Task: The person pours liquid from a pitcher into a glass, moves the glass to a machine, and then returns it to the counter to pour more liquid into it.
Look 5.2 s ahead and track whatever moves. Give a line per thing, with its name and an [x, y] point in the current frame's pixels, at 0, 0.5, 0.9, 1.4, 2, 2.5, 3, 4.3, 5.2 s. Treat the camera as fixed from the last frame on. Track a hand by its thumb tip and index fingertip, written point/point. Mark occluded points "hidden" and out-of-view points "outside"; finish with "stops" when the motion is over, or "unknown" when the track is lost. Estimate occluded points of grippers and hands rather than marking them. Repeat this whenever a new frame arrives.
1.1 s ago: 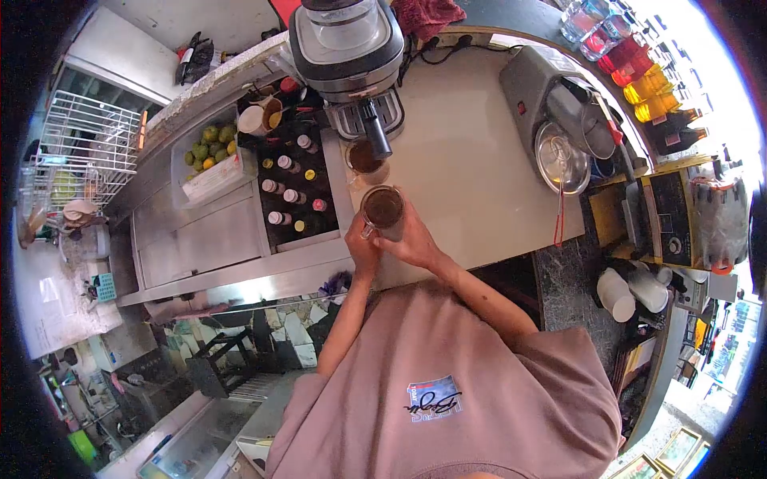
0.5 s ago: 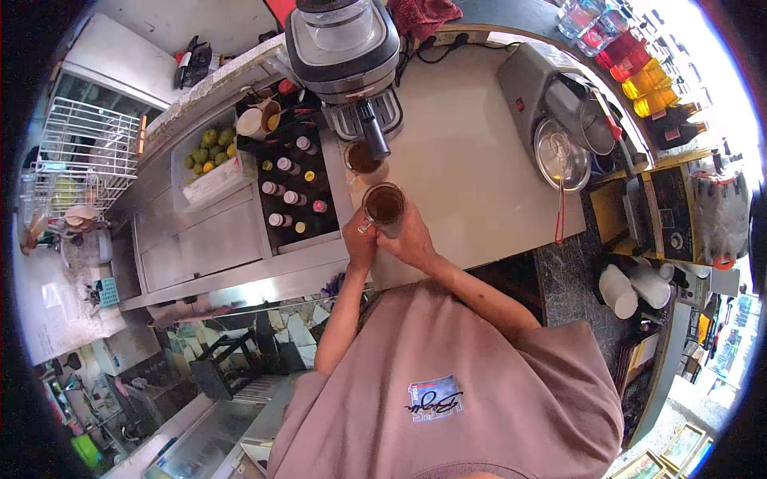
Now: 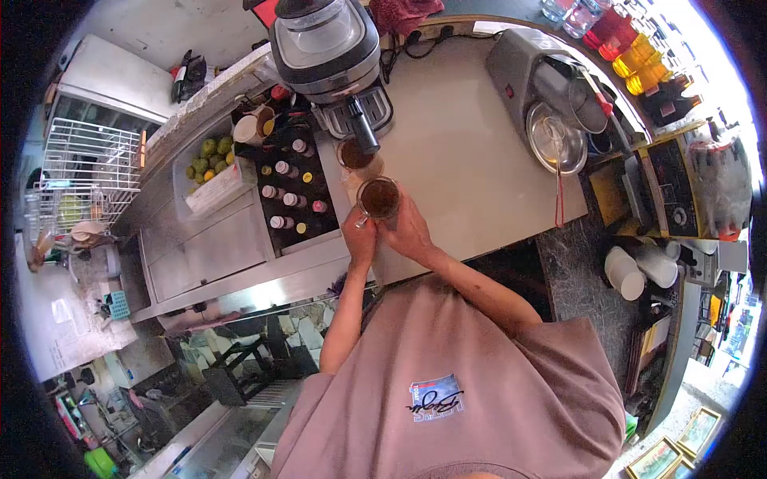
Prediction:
clear glass mug: hidden hidden hidden hidden [588, 456] [570, 458] [597, 378] [622, 337] [622, 337]
plastic pitcher with green lid: [629, 425] [629, 425] [629, 425] [629, 425] [629, 425] [629, 425] [629, 425] [634, 394] [632, 374]
left hand: [371, 211]/[371, 205] [374, 240]/[357, 231] [454, 251]/[453, 246] [573, 306]/[572, 301] [589, 365]/[592, 363] [582, 381]/[586, 377] [602, 395]/[626, 372] [621, 404]/[647, 393] [607, 390]/[637, 368]
right hand: [378, 221]/[396, 181] [398, 231]/[415, 191] [476, 251]/[479, 237] [581, 326]/[584, 320] [588, 450]/[586, 466] [578, 455]/[571, 468] [601, 398]/[596, 385] [640, 418]/[629, 424] [644, 385]/[636, 388]

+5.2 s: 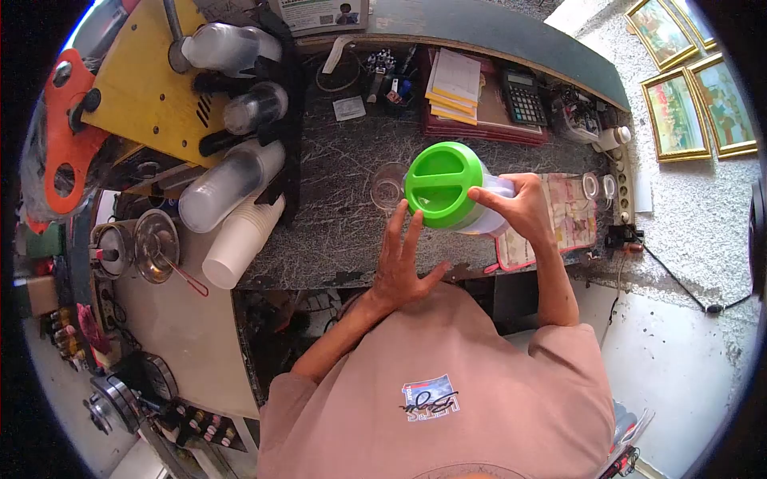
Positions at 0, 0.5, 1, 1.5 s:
left hand: [446, 262]/[419, 211] [410, 237]/[386, 216] [394, 221]/[392, 217] [394, 221]/[393, 218]

